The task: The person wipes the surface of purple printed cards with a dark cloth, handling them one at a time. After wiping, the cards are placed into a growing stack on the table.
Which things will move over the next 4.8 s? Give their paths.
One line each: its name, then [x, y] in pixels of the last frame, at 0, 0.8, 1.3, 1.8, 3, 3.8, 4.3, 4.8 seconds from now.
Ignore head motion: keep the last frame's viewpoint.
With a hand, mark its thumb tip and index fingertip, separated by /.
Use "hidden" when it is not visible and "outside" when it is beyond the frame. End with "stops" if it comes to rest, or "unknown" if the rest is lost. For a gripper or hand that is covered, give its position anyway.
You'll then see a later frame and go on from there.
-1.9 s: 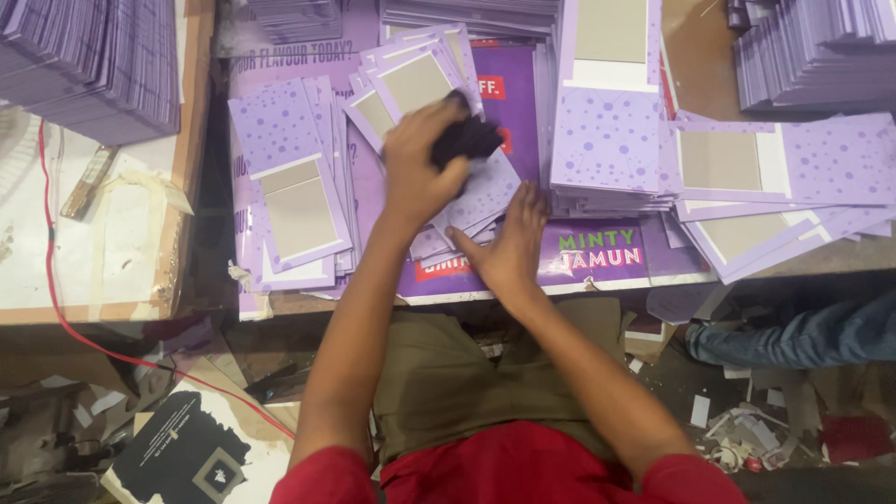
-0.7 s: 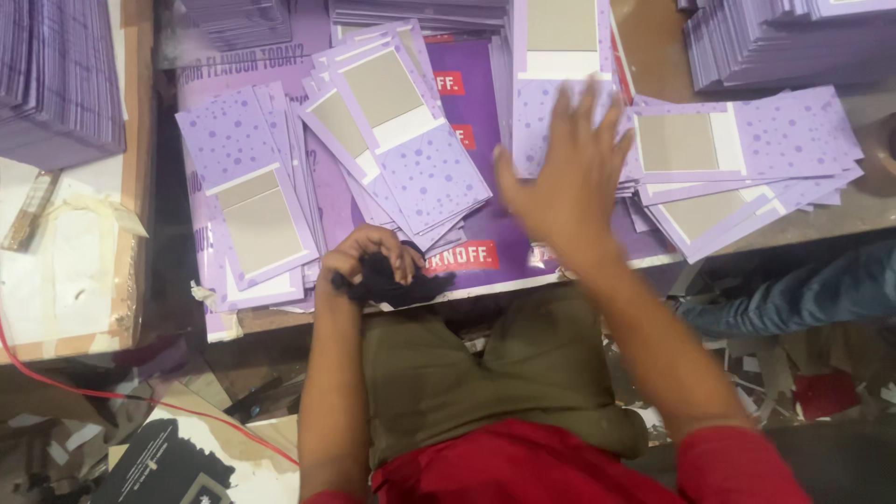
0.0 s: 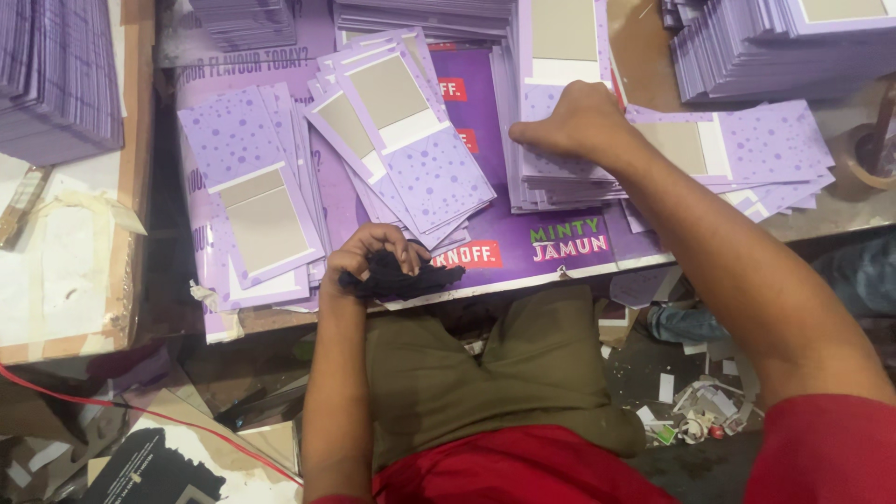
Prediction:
dark wiping cloth: [398, 277] [373, 272] [394, 219] [458, 188] [481, 176] [368, 256] [379, 158] [427, 129]
purple printed card: [566, 77] [598, 89] [426, 162] [420, 142] [418, 139] [425, 146] [390, 142] [395, 130]
left hand: [354, 280]/[399, 256] [329, 271]/[364, 253] [366, 245]/[378, 211] [450, 218]/[448, 189] [484, 203]/[484, 187] [361, 255]/[362, 248] [372, 167]/[369, 148] [439, 156]/[442, 128]
right hand: [517, 135]/[569, 133] [712, 140]/[605, 102] [513, 192]/[469, 182] [484, 209]/[472, 203] [492, 207]/[486, 213] [498, 204]/[481, 204] [412, 229]/[428, 206] [429, 208]/[484, 163]

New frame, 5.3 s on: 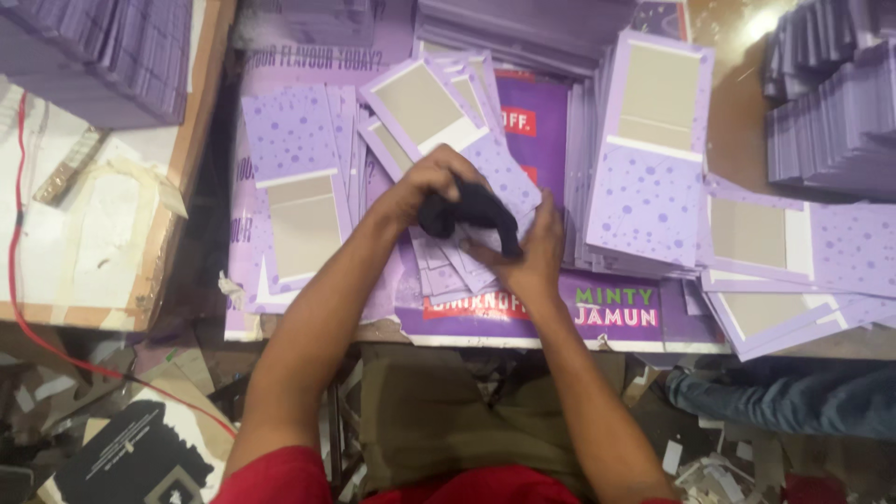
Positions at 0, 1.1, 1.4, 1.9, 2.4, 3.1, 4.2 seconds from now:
dark wiping cloth: [470, 213] [447, 358] [606, 377] [648, 318] [679, 362] stops
purple printed card: [452, 154] [472, 187] [472, 187] [472, 187] [456, 171] [457, 157] [470, 210]
stack of purple cards: [445, 168] [445, 168] [445, 168] [445, 168] [445, 174] [445, 172] [462, 154]
left hand: [462, 197]/[491, 196] [417, 332]/[441, 318] [540, 348]/[550, 313] [466, 209]/[394, 201] [464, 210]/[396, 200] [435, 186]/[398, 187] [467, 208]/[415, 160]
right hand: [465, 247]/[542, 188] [499, 256]/[546, 216] [555, 377]/[578, 316] [602, 322]/[645, 291] [492, 213]/[530, 175] [459, 185]/[473, 184] [454, 203]/[495, 125]

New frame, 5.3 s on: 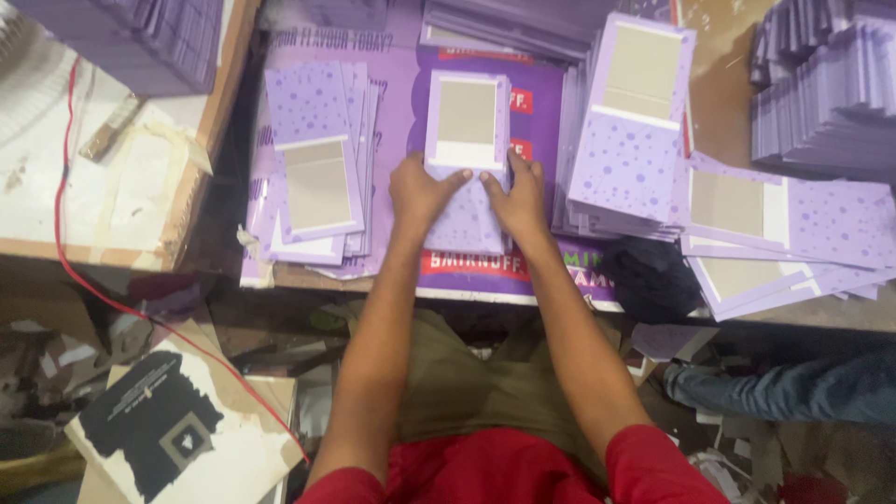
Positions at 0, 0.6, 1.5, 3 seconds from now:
purple printed card: [466, 162] [451, 161] [348, 184] [411, 216]
stack of purple cards: [468, 165] [467, 166] [458, 142] [458, 142]
left hand: [469, 176]/[441, 164] [431, 164]/[406, 158] [414, 226]/[414, 220] [480, 255]/[454, 177]
right hand: [485, 179]/[513, 152] [499, 179]/[511, 159] [469, 184]/[467, 162] [470, 183]/[496, 154]

